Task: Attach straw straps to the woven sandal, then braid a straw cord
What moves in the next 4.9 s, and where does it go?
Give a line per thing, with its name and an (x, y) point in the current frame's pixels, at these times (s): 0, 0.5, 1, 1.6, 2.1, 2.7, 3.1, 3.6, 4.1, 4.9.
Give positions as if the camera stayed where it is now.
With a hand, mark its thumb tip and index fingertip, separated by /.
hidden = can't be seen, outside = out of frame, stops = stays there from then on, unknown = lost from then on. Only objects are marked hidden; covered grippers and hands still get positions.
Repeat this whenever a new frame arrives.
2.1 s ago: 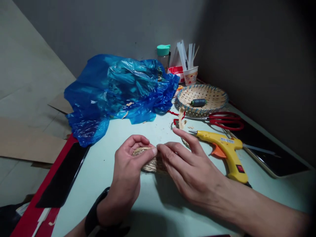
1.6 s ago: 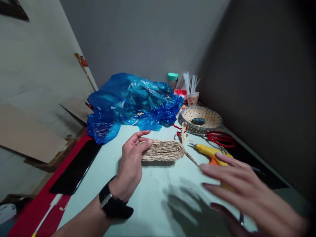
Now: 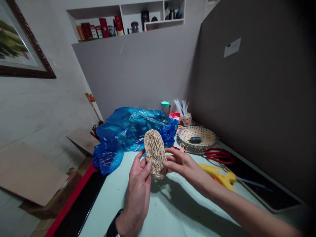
woven straw sandal sole: (156, 153) (166, 169) (167, 173) (163, 197) (173, 198) (178, 209) (182, 207) (183, 201) (178, 211) (169, 199)
left hand: (152, 159)/(146, 147) (156, 160)/(155, 176) (157, 159)/(156, 170) (148, 155)/(147, 164) (148, 156)/(147, 158) (159, 162)/(158, 169) (158, 162)/(149, 182) (160, 163)/(167, 163) (154, 163)/(153, 179) (165, 165)/(167, 169)
right hand: (163, 161)/(159, 153) (173, 177)/(165, 166) (174, 182)/(165, 170) (170, 206)/(163, 185) (181, 206)/(175, 185) (190, 221)/(181, 193) (195, 223)/(188, 194) (196, 219)/(188, 188) (191, 225)/(182, 195) (177, 210)/(172, 202)

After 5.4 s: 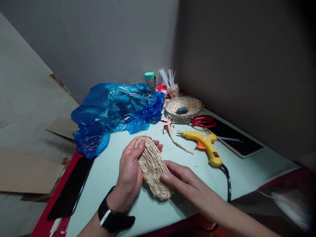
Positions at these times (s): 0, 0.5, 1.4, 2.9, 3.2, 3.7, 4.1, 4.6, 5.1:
woven straw sandal sole: (154, 169) (159, 164) (149, 159) (170, 149) (171, 150) (174, 149) (176, 147) (159, 168) (159, 170)
left hand: (145, 139)/(149, 139) (124, 130)/(140, 129) (159, 143)/(157, 136) (162, 148)/(163, 140) (165, 150)/(166, 141) (162, 148)/(153, 137) (143, 133)/(148, 141) (153, 142)/(152, 148) (138, 135)/(140, 135)
right hand: (161, 175)/(159, 180) (167, 166)/(157, 167) (159, 168)/(154, 176) (176, 151)/(164, 154) (175, 155)/(169, 165) (179, 152)/(178, 164) (177, 152)/(172, 161) (167, 168)/(165, 168) (186, 156)/(185, 163)

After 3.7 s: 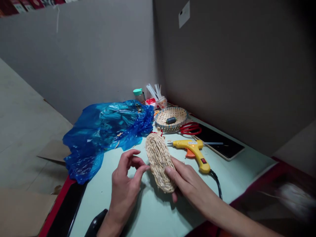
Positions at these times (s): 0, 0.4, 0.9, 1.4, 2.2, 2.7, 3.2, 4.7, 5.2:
woven straw sandal sole: (160, 163) (162, 161) (149, 185) (150, 186) (152, 187) (140, 185) (96, 164) hidden (105, 162)
braided straw cord: (165, 151) (165, 151) (165, 151) (165, 151) (165, 151) (165, 151) (165, 151) hidden (124, 191)
left hand: (150, 163)/(141, 153) (132, 150)/(138, 157) (143, 157)/(143, 164) (128, 152)/(130, 151) (147, 165)/(144, 158) (131, 160)/(129, 157) (71, 153)/(67, 142) unknown
right hand: (166, 165)/(167, 178) (164, 165)/(162, 175) (159, 183)/(157, 182) (173, 168)/(174, 175) (169, 234)/outside (191, 232)/(170, 217) outside outside/(145, 236) (140, 184)/(139, 183)

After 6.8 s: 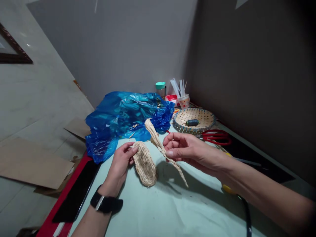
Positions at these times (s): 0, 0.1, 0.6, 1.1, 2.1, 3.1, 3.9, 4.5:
woven straw sandal sole: (145, 164) (149, 149) stops
braided straw cord: (165, 152) (169, 151) (168, 141) (159, 144) (166, 163) (164, 153) (166, 151) (169, 148)
left hand: (141, 146)/(138, 143) (142, 146)/(136, 139) (165, 158)/(164, 156) (147, 153)/(151, 153) (148, 158)/(158, 154) (162, 162)/(163, 159) (159, 164)/(164, 163) (159, 163)/(162, 158)
right hand: (166, 155)/(166, 146) (166, 152)/(168, 143) (164, 149)/(171, 145) (176, 142)/(181, 153) (167, 156)/(162, 147) (167, 159)/(168, 158) (166, 160)/(167, 165) (163, 161)/(164, 164)

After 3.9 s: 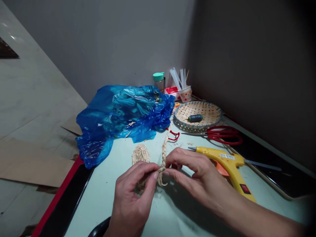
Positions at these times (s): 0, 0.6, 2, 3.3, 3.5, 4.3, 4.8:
braided straw cord: (163, 165) (167, 161) (164, 164) (161, 168) (161, 168) (161, 170) (168, 161)
left hand: (156, 173)/(162, 173) (157, 172)/(159, 166) (159, 174)/(170, 170) (163, 171)/(161, 173) (162, 171)/(159, 168) (158, 171)/(158, 172) (162, 175)/(171, 165)
right hand: (165, 169)/(166, 176) (161, 171)/(162, 174) (165, 170)/(165, 160) (166, 170)/(169, 164) (166, 170)/(168, 165) (162, 177)/(167, 162) (162, 175)/(171, 159)

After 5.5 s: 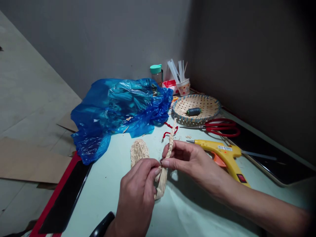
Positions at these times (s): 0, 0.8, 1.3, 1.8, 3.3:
braided straw cord: (167, 157) (169, 154) (169, 152) (168, 151) (164, 150)
left hand: (155, 167)/(163, 172) (158, 162)/(157, 167) (161, 167)/(157, 175) (164, 165)/(154, 168) (161, 166)/(162, 167)
right hand: (160, 161)/(168, 161) (162, 167)/(164, 171) (161, 164)/(166, 169) (159, 175)/(163, 167) (163, 164)/(164, 166)

